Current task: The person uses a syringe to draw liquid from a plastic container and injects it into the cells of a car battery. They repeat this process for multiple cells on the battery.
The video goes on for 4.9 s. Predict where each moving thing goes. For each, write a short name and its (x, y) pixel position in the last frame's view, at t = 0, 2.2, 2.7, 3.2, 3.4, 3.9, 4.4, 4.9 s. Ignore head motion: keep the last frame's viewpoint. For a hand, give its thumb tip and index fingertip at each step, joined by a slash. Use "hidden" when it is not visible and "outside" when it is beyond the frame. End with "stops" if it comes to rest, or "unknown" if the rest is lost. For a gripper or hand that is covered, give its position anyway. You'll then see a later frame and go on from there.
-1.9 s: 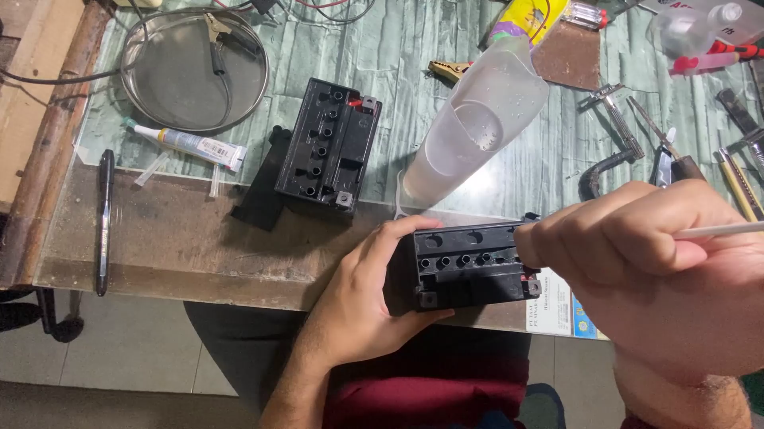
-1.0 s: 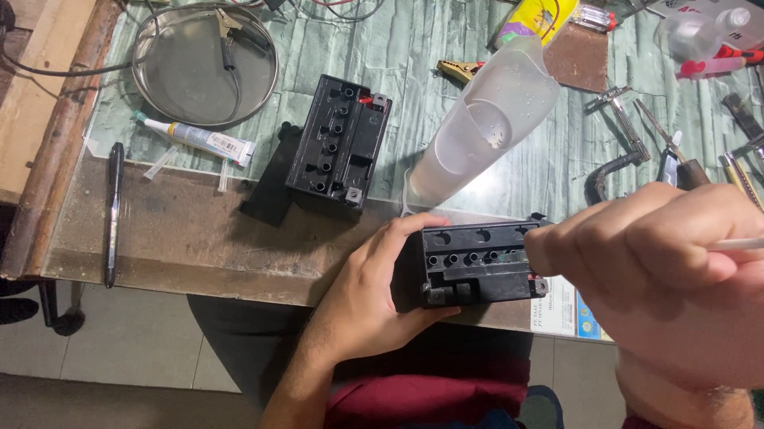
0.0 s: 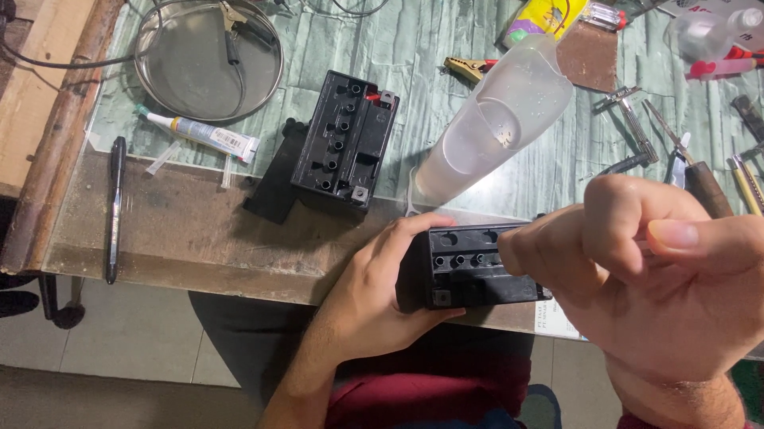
thin clear syringe with white plunger: (603, 250) hidden hidden outside outside outside (366, 3) outside
left hand: (464, 313)/(451, 223) (459, 321)/(450, 213) (453, 313)/(444, 214) (428, 296)/(440, 205) (414, 280)/(440, 203) (408, 259)/(441, 202) (414, 252)/(436, 202) (421, 243)/(438, 201)

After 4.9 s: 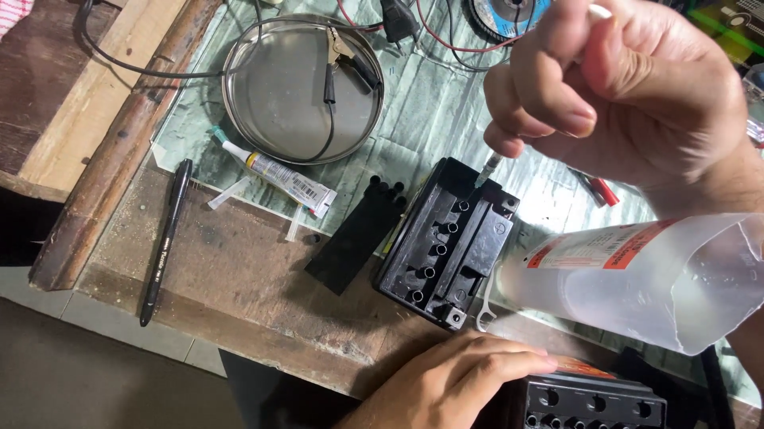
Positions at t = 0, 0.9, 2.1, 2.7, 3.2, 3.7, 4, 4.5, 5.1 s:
thin clear syringe with white plunger: (535, 101) (557, 92) (559, 99) (558, 95) (614, 59) outside outside outside outside
left hand: outside/(553, 365) (530, 421)/(548, 360) (526, 414)/(549, 363) (531, 423)/(550, 364) outside/(552, 365) outside/(570, 372) outside/(560, 362) outside/(554, 366) outside/(533, 349)
right hand: (598, 49)/(569, 94) (611, 89)/(626, 97) (628, 38)/(613, 85) (621, 85)/(632, 97) outside/(737, 18) outside unknown

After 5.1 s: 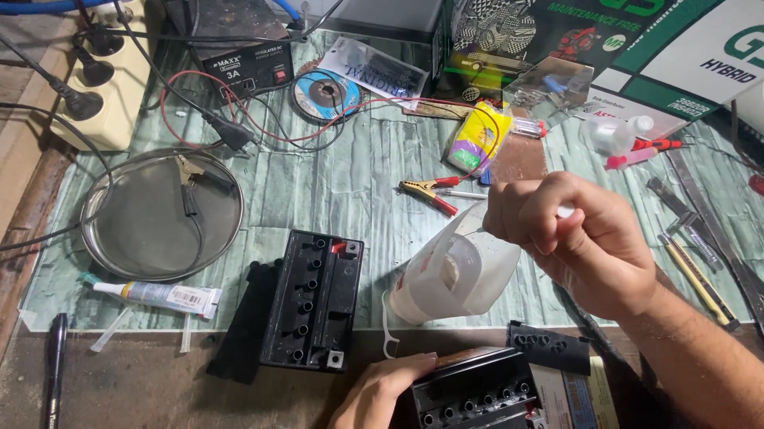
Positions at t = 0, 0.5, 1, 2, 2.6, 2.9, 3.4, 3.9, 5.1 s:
thin clear syringe with white plunger: (525, 223) (537, 218) (541, 213) (544, 208) (551, 212) (552, 211) (553, 206) (559, 204) (566, 206)
right hand: (564, 219)/(545, 249) (567, 222)/(555, 241) (557, 226)/(550, 236) (564, 209)/(537, 217) (586, 204)/(567, 231) (575, 220)/(563, 241) (564, 219)/(558, 238) (574, 216)/(572, 226) (563, 222)/(568, 237)

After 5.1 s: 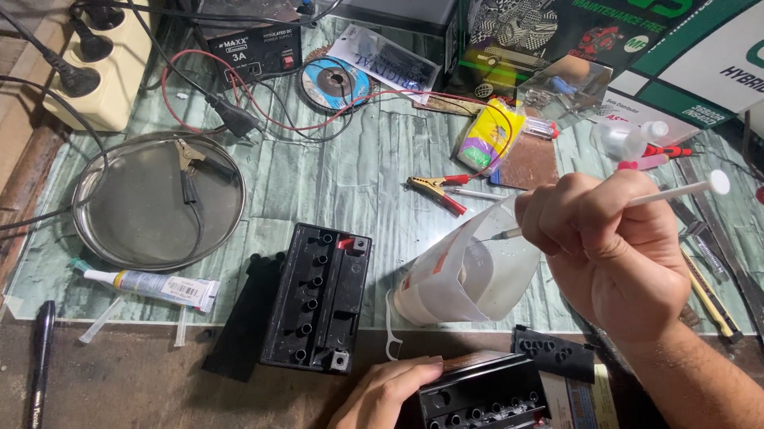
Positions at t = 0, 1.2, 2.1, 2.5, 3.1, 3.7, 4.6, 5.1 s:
thin clear syringe with white plunger: (597, 211) (597, 218) (621, 228) (606, 227) (627, 229) (621, 226) (699, 247) (683, 337)
left hand: (457, 425)/(441, 363) (461, 427)/(442, 366) (454, 426)/(446, 363) (453, 420)/(446, 363) (456, 428)/(446, 363) outside/(449, 362) outside/(439, 371) outside/(443, 382)
right hand: (594, 228)/(597, 244) (587, 240)/(585, 253) (599, 253)/(600, 263) (593, 247)/(557, 258) (599, 249)/(593, 264) (631, 230)/(581, 261) (704, 264)/(684, 274) unknown

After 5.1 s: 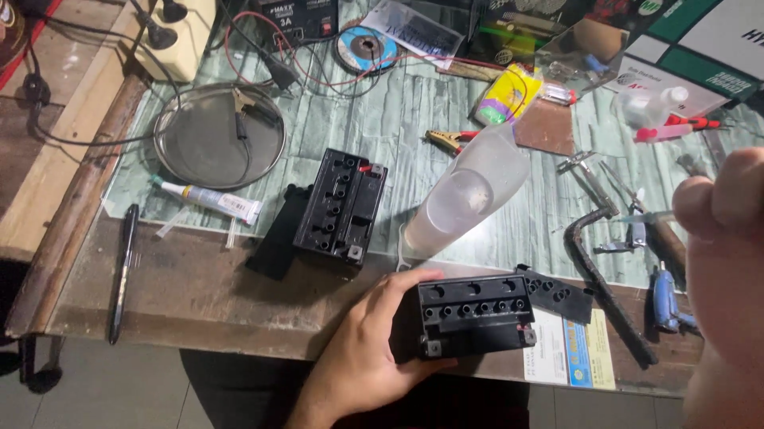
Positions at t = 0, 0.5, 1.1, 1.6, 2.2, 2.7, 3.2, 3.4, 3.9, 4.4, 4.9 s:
thin clear syringe with white plunger: (638, 222) (637, 292) (628, 293) (627, 294) (628, 292) (629, 298) (617, 302) (603, 300) (597, 302) (612, 301) (564, 306)

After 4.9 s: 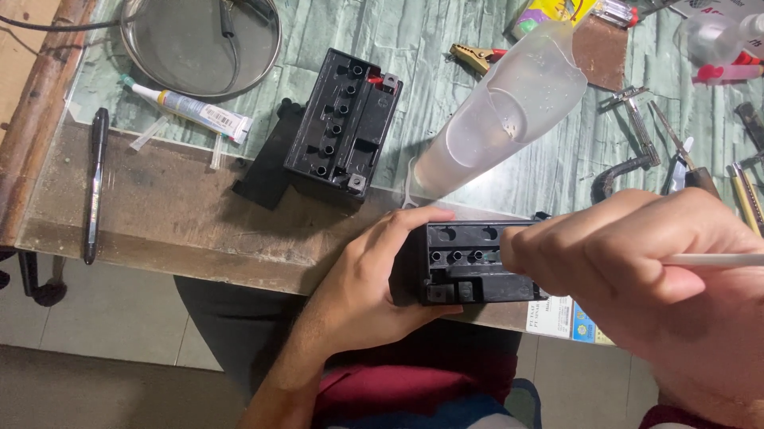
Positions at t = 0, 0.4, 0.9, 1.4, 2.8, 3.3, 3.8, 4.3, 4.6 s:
thin clear syringe with white plunger: (633, 259) (616, 256) (600, 252) (584, 250) (553, 257) (563, 255) (600, 259) (587, 259) (604, 259)
right hand: (663, 241)/(685, 284) (682, 229)/(669, 281) (697, 227)/(615, 246) (669, 232)/(605, 236) (611, 257)/(582, 246) (627, 242)/(589, 252) (668, 243)/(640, 251) (632, 238)/(626, 254) (644, 222)/(643, 251)

